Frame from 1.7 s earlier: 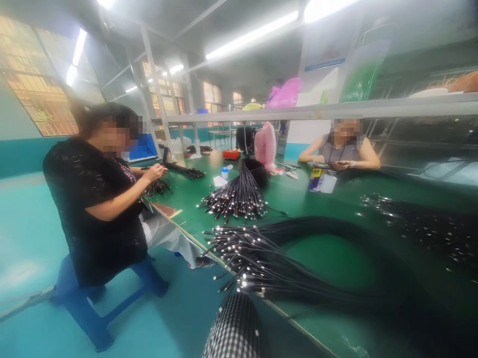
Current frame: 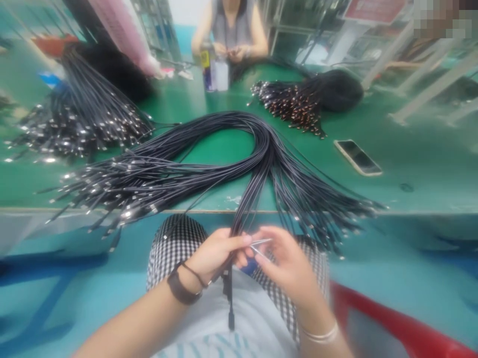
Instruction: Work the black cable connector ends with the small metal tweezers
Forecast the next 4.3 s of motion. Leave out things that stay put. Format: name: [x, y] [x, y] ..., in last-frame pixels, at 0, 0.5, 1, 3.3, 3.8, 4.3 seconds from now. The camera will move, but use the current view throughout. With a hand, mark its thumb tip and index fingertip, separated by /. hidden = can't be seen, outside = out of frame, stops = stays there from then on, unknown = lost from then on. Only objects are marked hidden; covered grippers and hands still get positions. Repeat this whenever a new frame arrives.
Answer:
small metal tweezers: [260, 246] [269, 233] [270, 233] hidden hidden [263, 206]
handful of black cables: [240, 221] [236, 225] [240, 224] hidden hidden [242, 206]
left hand: [255, 237]/[252, 250] [240, 244]/[242, 239] [247, 250]/[246, 249] unknown
right hand: [258, 255]/[259, 232] [268, 239]/[268, 226] [267, 239]/[268, 226] unknown

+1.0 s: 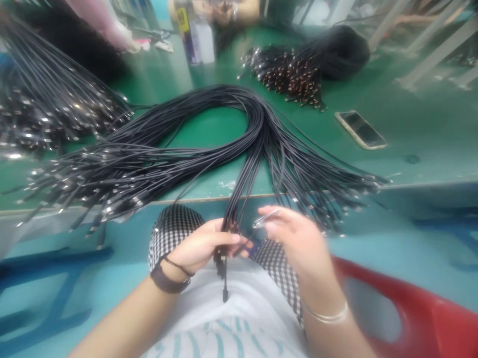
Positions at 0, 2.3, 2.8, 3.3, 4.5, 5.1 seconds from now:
small metal tweezers: [267, 218] hidden hidden [258, 189] [273, 201] [275, 203]
handful of black cables: [235, 211] hidden hidden [235, 192] [236, 194] [239, 196]

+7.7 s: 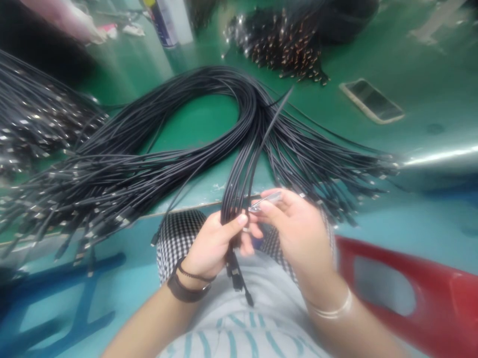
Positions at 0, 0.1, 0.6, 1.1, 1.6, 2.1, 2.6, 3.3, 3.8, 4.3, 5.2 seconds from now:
small metal tweezers: [265, 203] [265, 203] [253, 213] [309, 204] [252, 205] [275, 205] [274, 206] [275, 207] [275, 211] [278, 212] [284, 209]
left hand: [249, 215]/[259, 221] [249, 215]/[258, 221] [253, 216]/[261, 222] [257, 232]/[249, 232] [259, 240]/[261, 236] [256, 223]/[257, 225] [263, 225]/[255, 227] [262, 228]/[257, 230] [266, 229]/[248, 229] [269, 230]/[252, 231] [266, 234]/[260, 234]
right hand: [258, 198]/[261, 197] [258, 197]/[261, 196] [247, 221]/[245, 209] [272, 219]/[272, 205] [246, 204]/[246, 200] [268, 205]/[269, 198] [275, 204]/[274, 201] [271, 202]/[272, 202] [275, 207]/[275, 204] [272, 212]/[277, 207] [277, 210]/[282, 203]

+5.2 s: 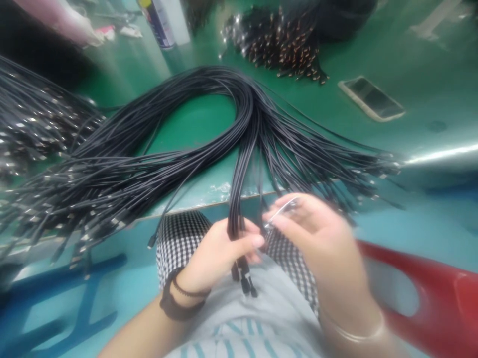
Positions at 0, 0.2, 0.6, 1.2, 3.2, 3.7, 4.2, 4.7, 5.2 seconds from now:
small metal tweezers: [281, 211] [348, 192] [274, 211] [271, 210] [267, 207] [265, 203] [267, 203] [267, 210] [290, 208]
handful of black cables: [236, 207] [232, 209] [226, 206] [228, 204] [226, 198] [225, 200] [226, 201] [231, 203] [227, 204]
left hand: [264, 236]/[258, 235] [257, 243]/[260, 237] [256, 230]/[247, 227] [259, 228]/[248, 229] [247, 222]/[256, 233] [246, 223]/[248, 234] [248, 223]/[250, 229] [258, 228]/[254, 227] [245, 219]/[244, 219]
right hand: [274, 212]/[280, 204] [331, 191]/[341, 184] [270, 216]/[274, 201] [266, 212]/[269, 203] [265, 209]/[264, 204] [257, 209]/[263, 200] [258, 209]/[263, 201] [258, 220]/[259, 208] [278, 211]/[282, 199]

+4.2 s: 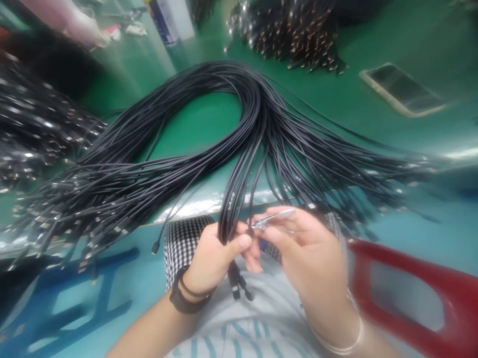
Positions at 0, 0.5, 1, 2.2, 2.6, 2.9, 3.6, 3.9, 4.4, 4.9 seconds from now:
small metal tweezers: [273, 218] [273, 227] [300, 226] [265, 214] [264, 214] [269, 211] [269, 212] [268, 213] [269, 214] [266, 217]
left hand: [253, 237]/[255, 241] [263, 243]/[259, 239] [250, 231]/[248, 229] [256, 232]/[255, 226] [257, 232]/[256, 227] [259, 234]/[251, 227] [253, 228]/[259, 230] [254, 229]/[258, 231] [254, 229]/[260, 231] [253, 228]/[258, 227]
right hand: [263, 224]/[269, 216] [263, 238]/[264, 223] [285, 228]/[291, 215] [256, 214]/[260, 211] [256, 213]/[259, 212] [262, 211]/[265, 207] [263, 210]/[266, 208] [261, 211]/[265, 209] [260, 211]/[265, 210] [259, 217]/[262, 210]

